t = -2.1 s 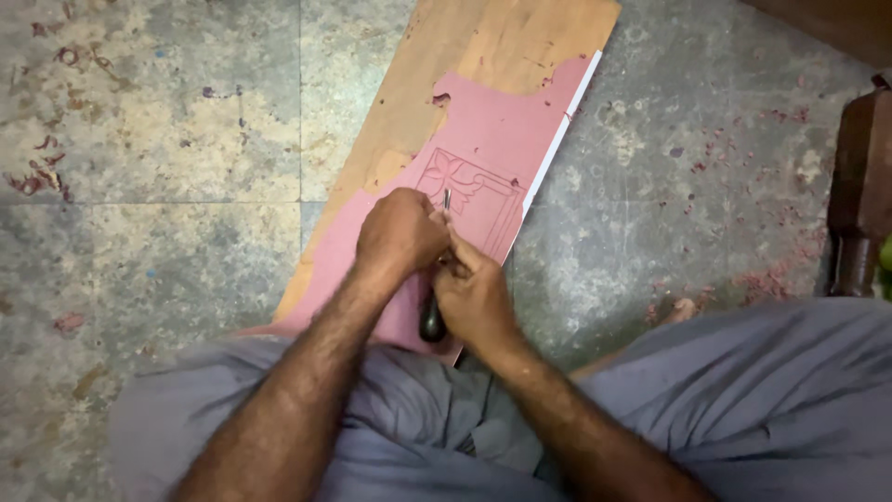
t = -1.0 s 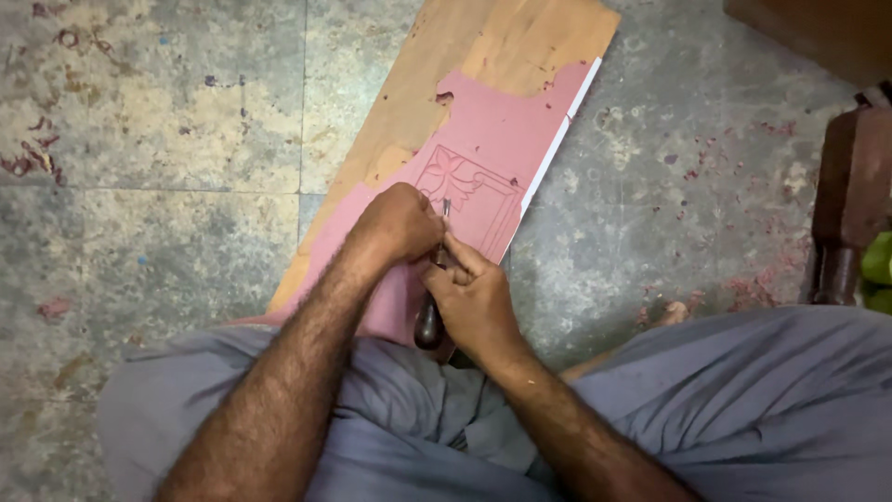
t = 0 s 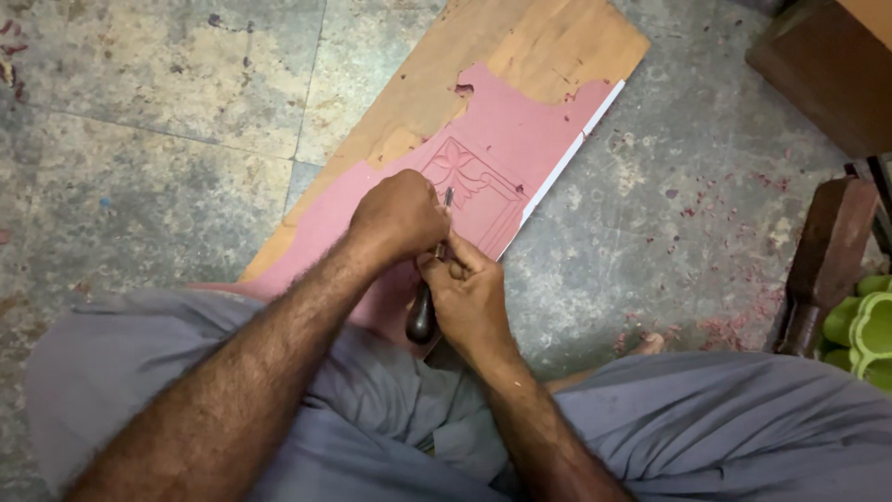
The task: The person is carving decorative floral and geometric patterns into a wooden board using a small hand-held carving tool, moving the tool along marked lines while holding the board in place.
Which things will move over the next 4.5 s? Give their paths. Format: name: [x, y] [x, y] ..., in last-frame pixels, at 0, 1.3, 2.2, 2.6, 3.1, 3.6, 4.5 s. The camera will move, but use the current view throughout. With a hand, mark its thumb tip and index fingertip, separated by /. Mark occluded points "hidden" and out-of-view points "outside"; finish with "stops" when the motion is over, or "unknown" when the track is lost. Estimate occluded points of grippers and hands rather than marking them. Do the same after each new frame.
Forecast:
carving gouge with dark handle: [435, 265] [441, 250] [489, 217] [550, 206] [572, 226] [592, 249] [530, 203]
wooden board with pink carved sheet: [446, 173] [446, 173] [446, 173] [446, 173] [446, 173] [446, 173] [412, 188]
left hand: [443, 215]/[429, 219] [446, 202]/[430, 208] [418, 183]/[425, 175] [427, 227]/[447, 171] [427, 225]/[432, 210] [429, 241]/[434, 222] [436, 345]/[432, 282]
right hand: [421, 257]/[418, 238] [432, 247]/[440, 208] [486, 216]/[491, 178] [549, 202]/[558, 162] [570, 222]/[575, 176] [594, 245]/[594, 197] [514, 211]/[526, 184]

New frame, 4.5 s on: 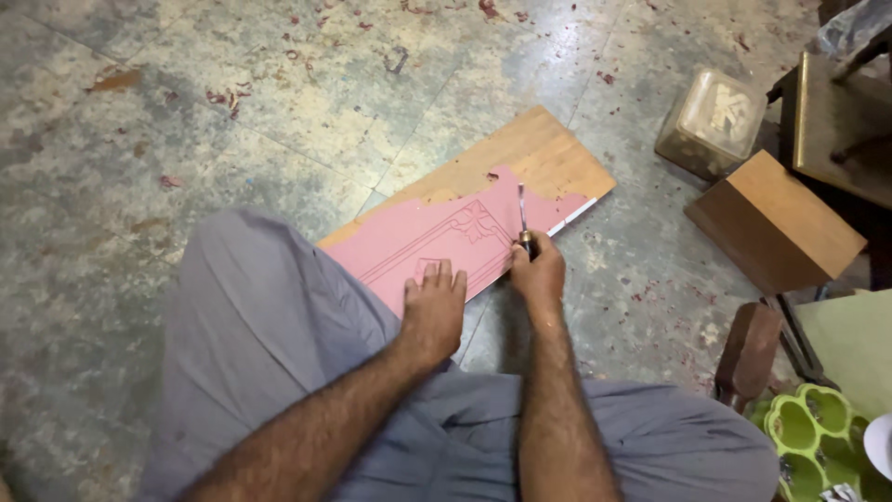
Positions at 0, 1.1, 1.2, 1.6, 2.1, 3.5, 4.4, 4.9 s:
carving gouge with dark handle: [525, 240] [561, 247] [559, 242] [552, 232] [545, 216] [549, 275] [516, 281] [549, 274]
wooden board with pink carved sheet: [454, 226] [446, 196] [444, 197] [430, 218] [428, 219] [443, 226] [453, 239] [453, 239]
left hand: [449, 317]/[457, 270] [451, 313]/[449, 288] [447, 310]/[446, 298] [223, 226]/[196, 210] [221, 251]/[223, 246] [401, 260]/[394, 216] [783, 309]/[779, 197] [224, 54]/[204, 19]
right hand: [515, 243]/[525, 228] [551, 244]/[553, 243] [549, 242]/[552, 243] [543, 233]/[550, 226] [538, 219]/[546, 218] [541, 278]/[555, 276] [512, 281]/[520, 281] [538, 275]/[544, 275]

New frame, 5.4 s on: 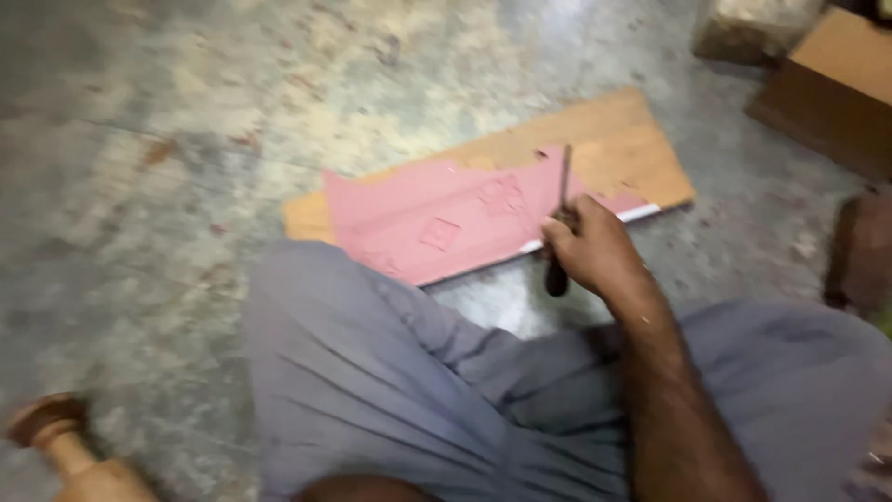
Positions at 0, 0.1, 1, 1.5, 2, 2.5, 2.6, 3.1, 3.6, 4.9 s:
carving gouge with dark handle: [563, 219] [556, 224] [518, 221] [520, 231] [520, 234] [510, 219] [523, 210] [526, 220] [526, 218] [513, 223]
left hand: [579, 213]/[583, 160] [704, 319]/[720, 269] [511, 217]/[511, 235] [509, 216]/[508, 233] [509, 217]/[508, 233] [501, 210]/[504, 225] [483, 191]/[488, 187] [508, 214]/[463, 151] [509, 207]/[458, 149] [500, 212]/[455, 152]
right hand: [549, 227]/[564, 226] [542, 223]/[560, 225] [510, 234]/[517, 209] [516, 234]/[518, 215] [514, 234]/[515, 216] [505, 228]/[510, 209] [515, 218]/[522, 198] [522, 223]/[524, 210] [523, 222]/[525, 211] [508, 226]/[510, 214]

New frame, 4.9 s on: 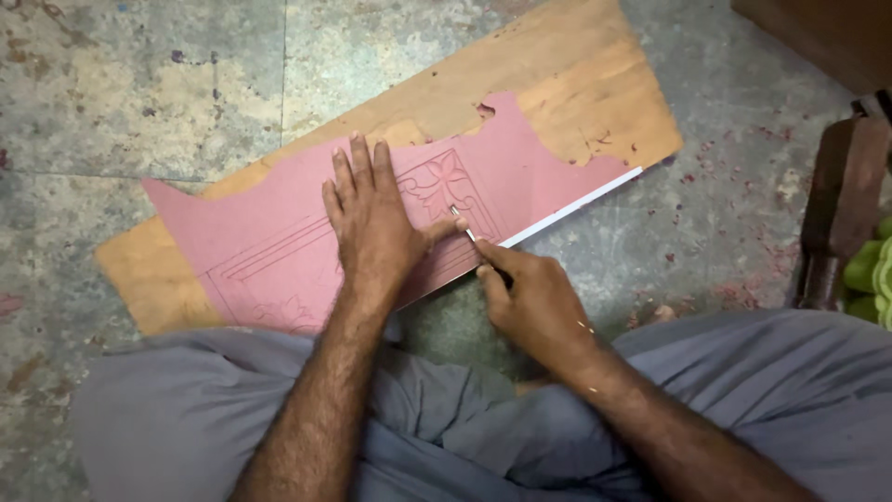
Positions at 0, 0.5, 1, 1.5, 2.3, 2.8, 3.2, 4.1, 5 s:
carving gouge with dark handle: [486, 259] [514, 250] [493, 263] [479, 266] [490, 265] [480, 258] [475, 241] [480, 240] [474, 263]
left hand: [460, 225]/[374, 142] [440, 193]/[372, 137] [460, 230]/[459, 241] [457, 229]/[454, 240] [463, 227]/[461, 238] [457, 222]/[454, 233] [454, 208]/[453, 221] [454, 209]/[451, 221] [456, 220]/[455, 229]
right hand: [482, 268]/[479, 240] [512, 256]/[514, 223] [487, 272]/[485, 242] [470, 275]/[470, 244] [485, 271]/[483, 239] [474, 263]/[474, 233] [465, 241]/[468, 204] [475, 235]/[479, 202] [467, 264]/[467, 235]

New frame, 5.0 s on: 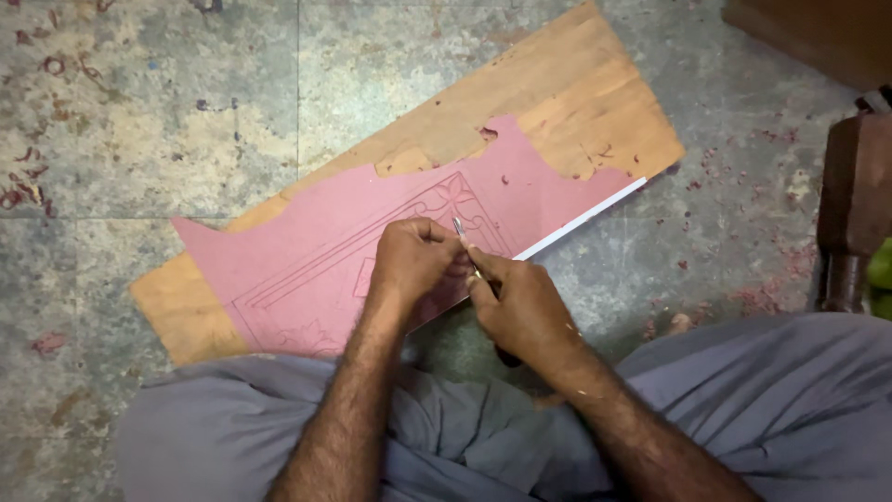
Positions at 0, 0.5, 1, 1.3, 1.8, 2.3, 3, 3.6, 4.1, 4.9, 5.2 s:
carving gouge with dark handle: [481, 282] [478, 278] [471, 276] [469, 277] [470, 277] [467, 275] [462, 278] [544, 232] [535, 256] stops
left hand: [461, 240]/[461, 249] [455, 236]/[458, 244] [455, 235]/[456, 244] [450, 233]/[452, 241] [453, 235]/[453, 242] [452, 232]/[455, 236] [453, 233]/[454, 241] [446, 224]/[437, 221] [435, 201]/[425, 210] [490, 244]/[504, 260] [489, 243]/[502, 259]
right hand: [473, 283]/[472, 254] [472, 278]/[471, 255] [464, 277]/[462, 248] [458, 270]/[457, 240] [461, 275]/[464, 247] [457, 270]/[462, 237] [450, 274]/[451, 245] [542, 243]/[538, 211] [520, 265]/[510, 240] [521, 265]/[510, 244] [524, 268]/[512, 252]

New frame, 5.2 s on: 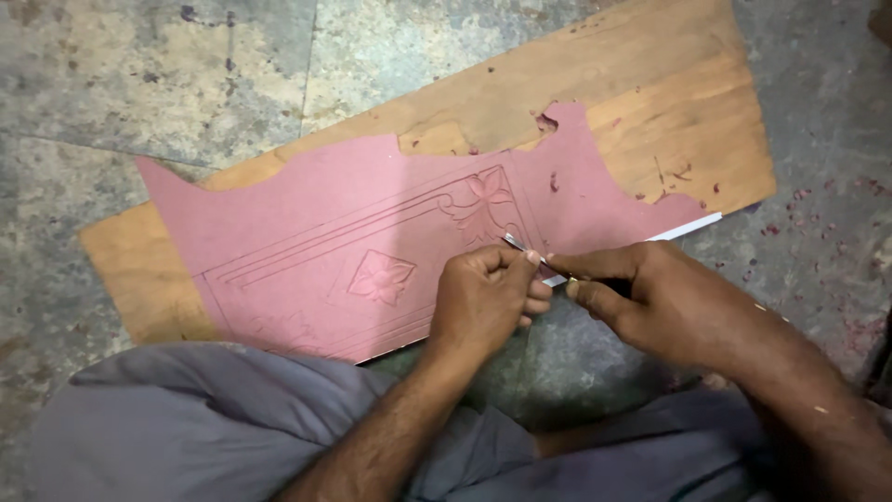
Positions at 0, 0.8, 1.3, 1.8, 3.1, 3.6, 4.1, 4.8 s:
carving gouge with dark handle: [577, 283] [601, 239] [506, 337] [496, 333] [479, 323] [482, 317] [465, 305] [491, 337]
left hand: [532, 253]/[541, 273] [495, 219]/[499, 215] [515, 260]/[509, 284] [509, 257]/[503, 282] [506, 243]/[499, 264] [510, 244]/[504, 264] [500, 235]/[490, 249] [530, 250]/[503, 244]
right hand: [572, 297]/[556, 269] [588, 256]/[582, 218] [496, 353]/[513, 285] [490, 337]/[509, 276] [480, 330]/[501, 263] [484, 311]/[511, 260] [477, 307]/[480, 255] [486, 333]/[540, 278]

